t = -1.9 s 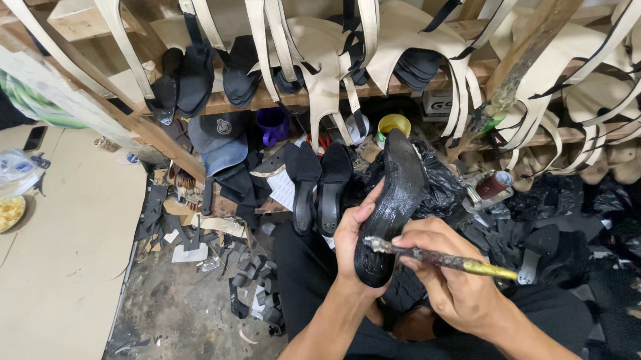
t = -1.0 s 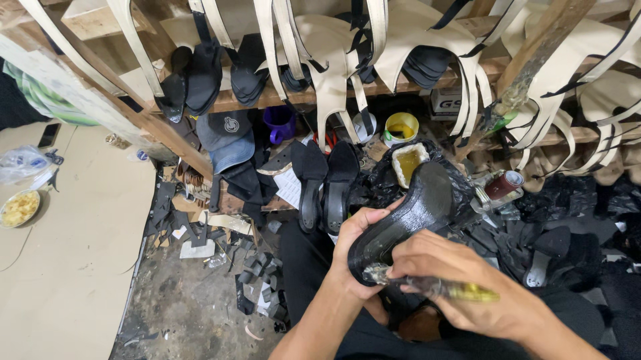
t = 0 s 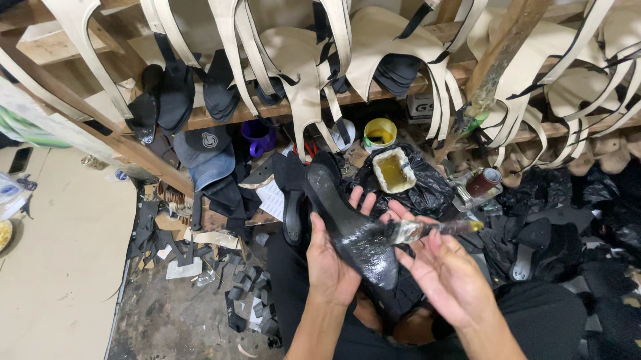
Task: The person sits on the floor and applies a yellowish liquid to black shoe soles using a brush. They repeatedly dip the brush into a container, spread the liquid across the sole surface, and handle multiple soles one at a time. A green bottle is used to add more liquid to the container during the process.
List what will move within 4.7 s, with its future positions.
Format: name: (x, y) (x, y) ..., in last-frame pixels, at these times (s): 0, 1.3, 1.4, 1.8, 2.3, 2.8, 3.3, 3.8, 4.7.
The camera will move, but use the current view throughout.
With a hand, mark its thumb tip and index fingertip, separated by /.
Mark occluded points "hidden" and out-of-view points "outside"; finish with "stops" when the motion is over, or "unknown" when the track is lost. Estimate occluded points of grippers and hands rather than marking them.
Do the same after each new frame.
black shoe sole: (353, 232) (372, 249) (371, 249) (358, 244) (355, 245) (360, 247) (360, 248) (353, 244) (331, 231)
glue brush with yellow-tipped handle: (436, 229) (415, 236) (408, 239) (385, 261) (401, 251) (417, 231) (420, 227) (417, 255) (369, 321)
left hand: (311, 215)/(345, 189) (355, 244)/(362, 212) (352, 243)/(361, 211) (336, 233)/(355, 209) (327, 230)/(354, 210) (333, 231)/(358, 207) (334, 227)/(358, 206) (325, 225)/(352, 210) (303, 213)/(338, 206)
right hand: (437, 234)/(415, 224) (386, 214)/(390, 198) (381, 218)/(386, 203) (373, 252)/(368, 227) (379, 247)/(374, 229) (389, 231)/(382, 217) (390, 238)/(381, 225) (384, 264)/(375, 249) (364, 304)/(353, 287)

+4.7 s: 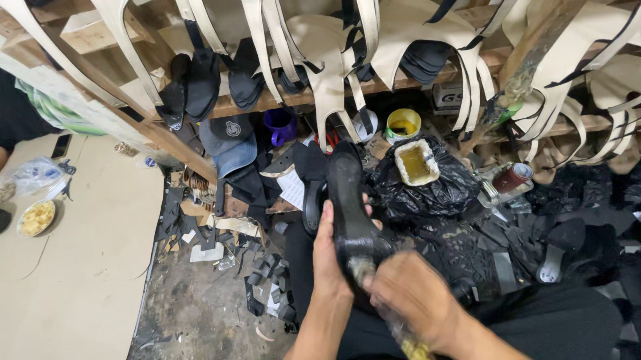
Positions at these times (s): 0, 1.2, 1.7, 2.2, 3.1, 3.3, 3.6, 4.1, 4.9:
black shoe sole: (353, 220) (348, 226) (365, 223) (368, 233) (257, 183) (203, 134) (204, 69) (208, 72) (215, 77)
glue brush with yellow-tipped handle: (389, 310) (549, 261) (516, 273) (469, 217) (464, 198) (456, 204) (453, 209) (450, 216) (461, 229)
left hand: (325, 202)/(360, 196) (336, 200)/(369, 194) (335, 204)/(371, 191) (343, 203)/(381, 205) (247, 245)/(241, 217) (209, 184)/(195, 157) (207, 95)/(191, 76) (217, 90)/(194, 96) (339, 204)/(328, 188)
right hand: (384, 293)/(373, 276) (516, 268)/(505, 255) (468, 276)/(464, 262) (466, 226)/(448, 219) (465, 197)/(447, 186) (456, 202)/(440, 193) (462, 204)/(448, 198) (460, 196)/(439, 187) (459, 229)/(443, 219)

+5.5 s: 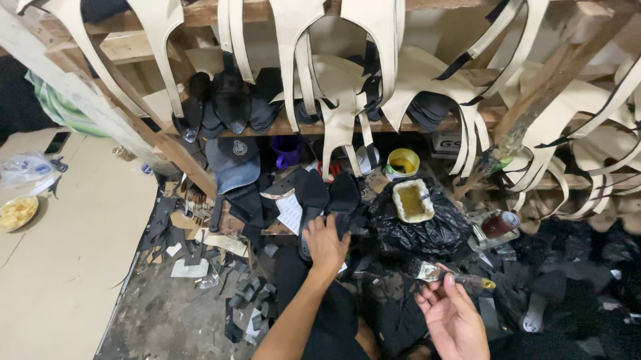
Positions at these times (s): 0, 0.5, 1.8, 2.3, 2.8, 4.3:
glue brush with yellow-tipped handle: (456, 278) (464, 277) (462, 288) (439, 285) (447, 310) (448, 314)
black shoe sole: (342, 205) (349, 210) (402, 253) (368, 304) outside (300, 327)
left hand: (348, 235)/(333, 212) (348, 238)/(338, 213) (317, 260)/(299, 230) (333, 281)/(371, 282) (341, 341)/(379, 341) (342, 312)/(341, 293)
right hand: (453, 278)/(438, 268) (461, 279)/(446, 267) (429, 297)/(464, 269) (419, 317)/(437, 259) (426, 333)/(440, 282) (435, 309)/(435, 298)

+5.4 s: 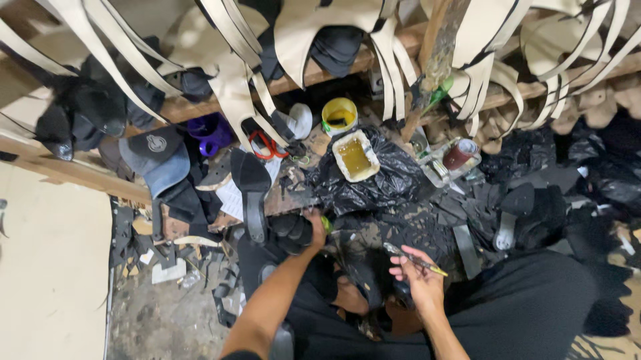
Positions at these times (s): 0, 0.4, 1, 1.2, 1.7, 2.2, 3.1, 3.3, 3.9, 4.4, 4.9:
glue brush with yellow-tipped handle: (417, 260) (420, 258) (397, 240) (396, 234) (423, 213) (371, 139) (350, 123) (352, 127) (351, 125) (347, 125) (343, 124)
green plastic bottle: (325, 223) (321, 234) outside outside (399, 269) (373, 186) (349, 156) (350, 159) (350, 153) (337, 148) (331, 142)
small green bottle cap: hidden hidden (347, 217) (348, 211) hidden hidden (284, 263) (279, 267) (264, 278) stops
left hand: (320, 207)/(316, 200) (321, 227)/(319, 211) (356, 225)/(357, 211) (356, 219)/(359, 204) (324, 221)/(327, 227) (357, 275)/(353, 281) (288, 262)/(287, 259) (256, 270)/(259, 268) (269, 271)/(269, 270) stops
right hand: (403, 258)/(402, 248) (406, 256)/(403, 246) (372, 284)/(378, 214) (378, 282)/(381, 213) (407, 242)/(438, 184) (400, 156)/(361, 121) (379, 135)/(340, 112) (377, 136)/(341, 113) (376, 132)/(340, 110) (370, 134)/(335, 113) (368, 133)/(333, 115)

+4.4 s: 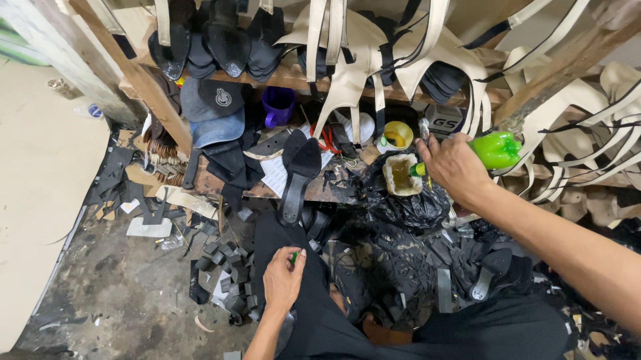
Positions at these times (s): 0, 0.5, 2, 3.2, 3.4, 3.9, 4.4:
glue brush with yellow-tipped handle: (426, 148) (420, 146) (422, 142) (419, 139) stops
green plastic bottle: (473, 157) (467, 154) (467, 147) stops
right hand: (443, 161)/(419, 135) (441, 160)/(414, 135) (441, 157)/(414, 133) (440, 155)/(413, 129) (438, 152)/(412, 129) stops

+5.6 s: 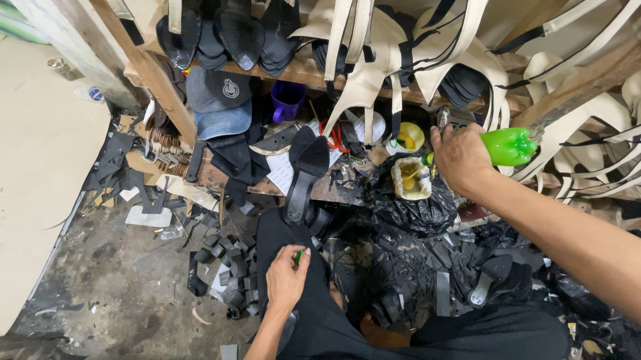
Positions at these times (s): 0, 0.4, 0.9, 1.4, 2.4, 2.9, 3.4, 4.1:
glue brush with yellow-tipped handle: (440, 138) (443, 142) (453, 155) (459, 174) (469, 195) (512, 198) (473, 273) (466, 279)
green plastic bottle: (486, 151) (488, 155) (493, 186) (482, 207) (455, 214) (485, 204) (414, 264) hidden
small green bottle cap: (298, 257) (299, 256) (302, 254) (343, 235) (444, 166) (484, 166) (417, 263) hidden
left hand: (307, 250)/(302, 251) (307, 251)/(302, 251) (309, 251)/(307, 247) (342, 231)/(342, 223) (444, 169)/(450, 160) (495, 182)/(492, 154) (416, 267)/(424, 257) (387, 249)/(385, 239)
right hand: (452, 153)/(434, 124) (453, 157)/(437, 128) (464, 177)/(451, 142) (468, 207)/(467, 160) (435, 224)/(492, 182) (452, 216)/(546, 184) (437, 282)/(490, 265) (457, 270)/(459, 261)

